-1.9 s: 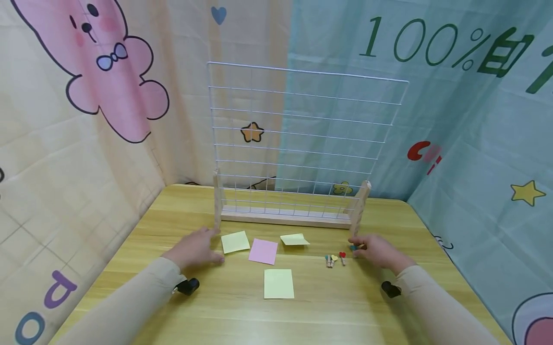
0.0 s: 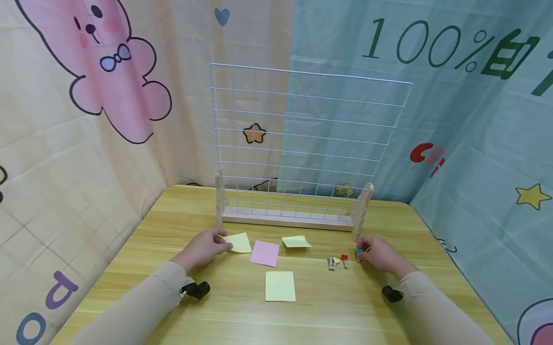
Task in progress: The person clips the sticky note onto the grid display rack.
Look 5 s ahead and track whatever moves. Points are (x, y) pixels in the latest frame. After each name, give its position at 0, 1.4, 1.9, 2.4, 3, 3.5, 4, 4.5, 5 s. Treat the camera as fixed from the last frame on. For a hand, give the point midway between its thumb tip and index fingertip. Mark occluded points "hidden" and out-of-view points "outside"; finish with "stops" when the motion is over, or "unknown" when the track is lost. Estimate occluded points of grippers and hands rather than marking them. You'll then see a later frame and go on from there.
yellow sticky note: (238, 243) (237, 240) (235, 218) (237, 196) (240, 182) (241, 179) stops
teal heart clothespin: (359, 253) (344, 242) (322, 229) (295, 205) (266, 177) (250, 164) (245, 161) stops
left hand: (227, 242) (228, 235) (223, 212) (224, 191) (228, 176) (229, 172) stops
right hand: (357, 255) (345, 243) (323, 230) (296, 205) (267, 175) (250, 162) (245, 160) stops

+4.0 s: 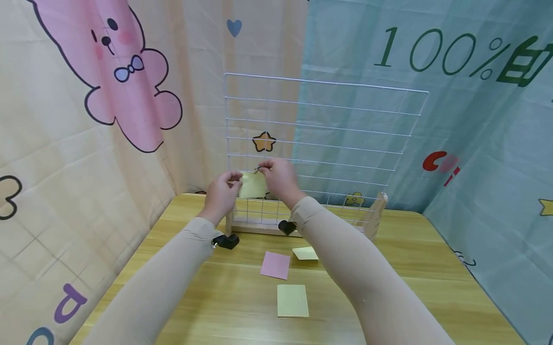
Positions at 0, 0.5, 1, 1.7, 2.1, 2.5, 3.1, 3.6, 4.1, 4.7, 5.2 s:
left hand: (240, 180) (240, 179) (239, 179) (239, 180) (239, 180) (240, 180) (240, 181) (239, 182) (238, 184) (237, 190) (237, 199)
right hand: (256, 168) (255, 169) (254, 169) (253, 168) (254, 166) (255, 165) (255, 166) (254, 167) (254, 169) (262, 179) (274, 187)

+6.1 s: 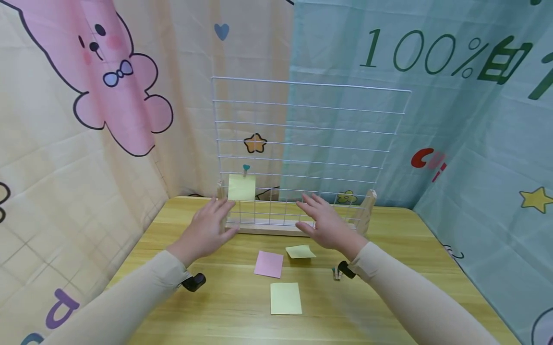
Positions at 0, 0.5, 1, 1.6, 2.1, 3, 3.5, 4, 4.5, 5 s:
left hand: (235, 215) (238, 226) (243, 235) (246, 243) (252, 248) (275, 252) (287, 253) (291, 257) stops
right hand: (294, 214) (308, 226) (322, 236) (333, 247) (341, 256) (346, 268) (347, 271) (348, 273) (350, 272) (351, 270)

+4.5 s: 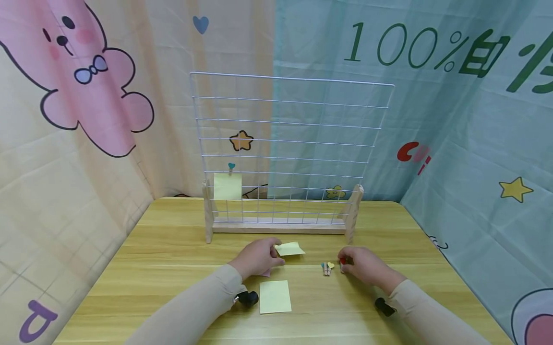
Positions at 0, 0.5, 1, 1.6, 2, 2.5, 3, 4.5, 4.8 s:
curled yellow sticky note: (289, 249) (289, 248) (291, 248) (292, 248) (291, 247) (285, 243) (281, 237) (261, 196) (260, 192)
red heart clothespin: (342, 264) (342, 264) (343, 260) (342, 258) (339, 255) (334, 249) (330, 244) (299, 213) (289, 204)
left hand: (281, 255) (282, 254) (284, 253) (284, 250) (285, 246) (278, 240) (274, 232) (250, 194) (249, 189)
right hand: (339, 268) (340, 266) (340, 262) (341, 259) (340, 254) (336, 248) (330, 244) (300, 214) (290, 204)

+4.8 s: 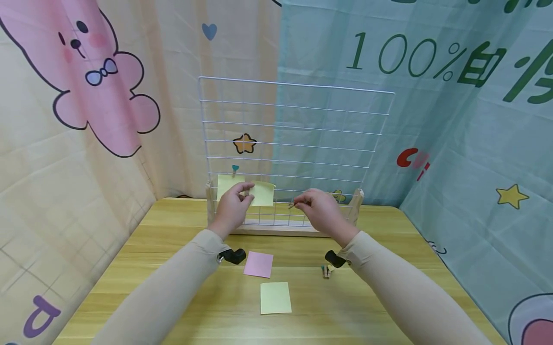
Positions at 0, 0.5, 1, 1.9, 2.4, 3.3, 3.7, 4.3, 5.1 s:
red heart clothespin: (292, 205) (278, 188) (265, 177) (261, 173) stops
right hand: (292, 205) (277, 189) (263, 178) (259, 173) stops

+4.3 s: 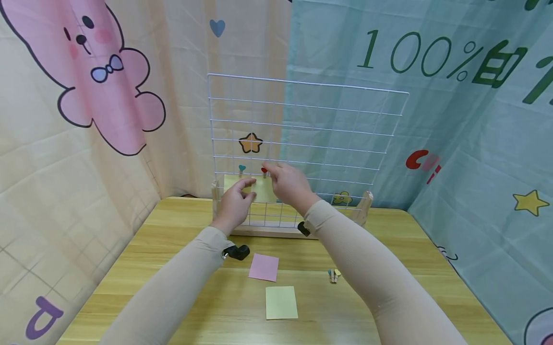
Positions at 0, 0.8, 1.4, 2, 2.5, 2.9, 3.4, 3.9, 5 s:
left hand: (254, 186) (254, 187) (254, 188) (253, 190) (253, 190) (253, 192) (246, 201) (239, 210) (233, 226)
right hand: (263, 169) (264, 172) (265, 172) (265, 173) (265, 174) (265, 176) (277, 182) (296, 197) (325, 225)

